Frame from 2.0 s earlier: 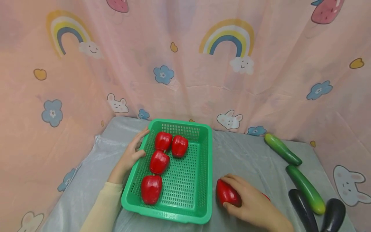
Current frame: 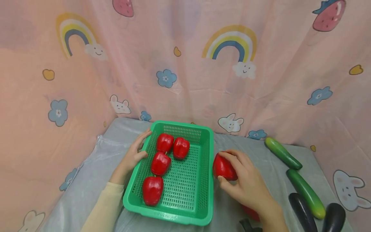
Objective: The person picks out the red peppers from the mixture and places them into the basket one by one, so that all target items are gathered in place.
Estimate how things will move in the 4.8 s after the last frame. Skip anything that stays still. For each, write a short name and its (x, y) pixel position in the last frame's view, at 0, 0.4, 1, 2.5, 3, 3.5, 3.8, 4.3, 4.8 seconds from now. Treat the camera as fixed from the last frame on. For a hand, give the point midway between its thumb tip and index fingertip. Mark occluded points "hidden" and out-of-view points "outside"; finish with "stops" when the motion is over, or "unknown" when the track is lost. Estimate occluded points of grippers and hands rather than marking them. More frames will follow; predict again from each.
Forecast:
red bell pepper: (225, 167) (223, 161) (213, 156) (188, 147) (186, 147) (181, 151) (179, 158) (180, 164) (178, 167)
right hand: (224, 165) (222, 161) (213, 156) (190, 144) (188, 144) (183, 150) (182, 154) (180, 161) (179, 166)

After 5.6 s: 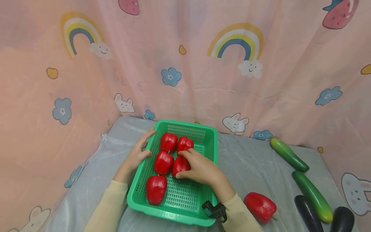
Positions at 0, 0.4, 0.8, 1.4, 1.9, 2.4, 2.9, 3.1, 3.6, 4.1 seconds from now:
right hand: (182, 164) (183, 162) (183, 162) (183, 157) (182, 153) (182, 156) (191, 159) (195, 160) (199, 163) (205, 166)

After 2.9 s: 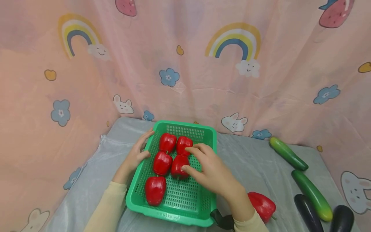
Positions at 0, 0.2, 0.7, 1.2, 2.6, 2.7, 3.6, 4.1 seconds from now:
right hand: (189, 159) (193, 160) (198, 163) (203, 166) (229, 173) (230, 173) (235, 178) (237, 178)

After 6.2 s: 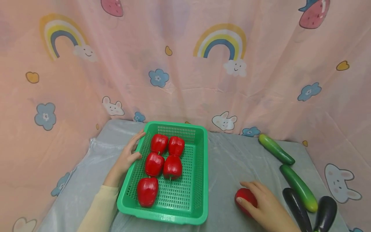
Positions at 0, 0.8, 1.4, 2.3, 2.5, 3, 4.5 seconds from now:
red bell pepper: (248, 203) (252, 209) (252, 211) (251, 210) (251, 209) (247, 205) (231, 188)
right hand: (242, 192) (250, 204) (249, 207) (249, 206) (248, 206) (244, 203) (228, 186)

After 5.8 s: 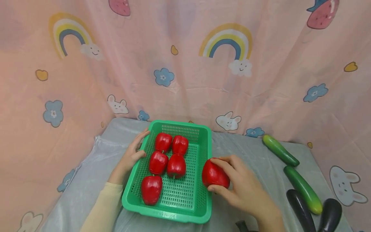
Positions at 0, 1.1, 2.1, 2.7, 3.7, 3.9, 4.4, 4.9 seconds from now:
red bell pepper: (216, 175) (194, 177) (179, 185) (174, 189) (173, 194) stops
right hand: (214, 173) (192, 176) (178, 183) (171, 187) (170, 191) stops

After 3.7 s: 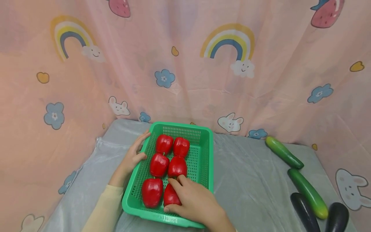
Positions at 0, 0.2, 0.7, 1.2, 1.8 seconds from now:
right hand: (171, 193) (171, 193) (171, 194) (172, 194) (187, 181)

